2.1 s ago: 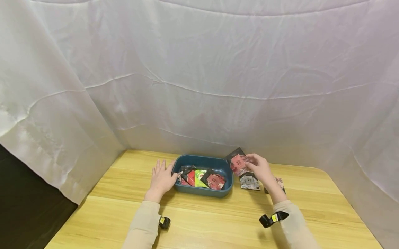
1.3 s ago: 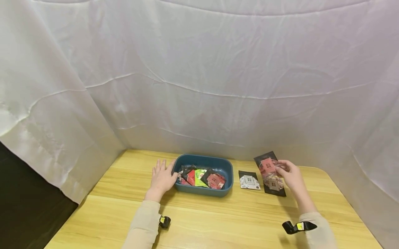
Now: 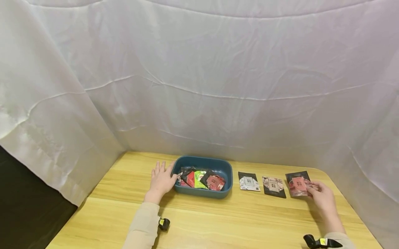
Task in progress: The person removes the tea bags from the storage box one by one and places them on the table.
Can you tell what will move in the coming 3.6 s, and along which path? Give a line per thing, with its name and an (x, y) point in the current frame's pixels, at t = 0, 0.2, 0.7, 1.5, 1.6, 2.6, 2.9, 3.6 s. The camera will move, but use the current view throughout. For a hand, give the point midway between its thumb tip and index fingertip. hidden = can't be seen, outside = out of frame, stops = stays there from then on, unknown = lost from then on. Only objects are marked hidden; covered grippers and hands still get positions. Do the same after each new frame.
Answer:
black and reddish-brown tea bag: (299, 184) (301, 186) (299, 190) (304, 192) stops
right hand: (310, 185) (312, 187) (313, 189) (321, 188) (321, 185) (279, 164) (264, 159) (230, 162)

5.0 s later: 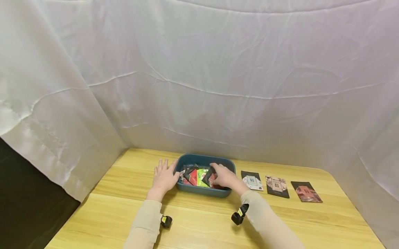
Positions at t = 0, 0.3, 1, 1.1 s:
right hand: (211, 173) (212, 172) (217, 168) (218, 166)

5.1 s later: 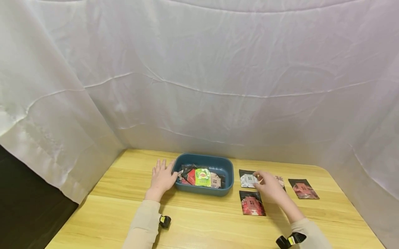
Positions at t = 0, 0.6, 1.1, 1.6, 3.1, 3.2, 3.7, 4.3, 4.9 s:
right hand: (255, 180) (239, 171) (224, 169) (210, 172) (202, 173) (202, 173) (203, 174) (208, 176) unknown

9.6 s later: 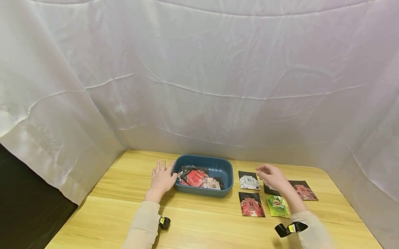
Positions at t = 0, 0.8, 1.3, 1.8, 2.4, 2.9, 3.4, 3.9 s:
right hand: (257, 171) (229, 169) (217, 171) (213, 178) (212, 179) (212, 178) (215, 176) unknown

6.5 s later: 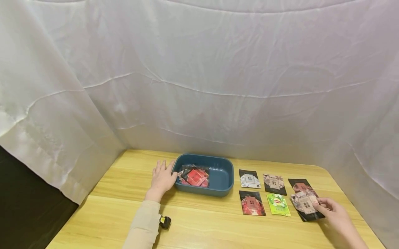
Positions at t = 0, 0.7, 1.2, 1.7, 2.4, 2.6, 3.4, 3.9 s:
black and pale pink tea bag: (307, 205) (318, 216) stops
right hand: (315, 201) (328, 214) (325, 202) (298, 186) (257, 171) (247, 169) (211, 170) (205, 173)

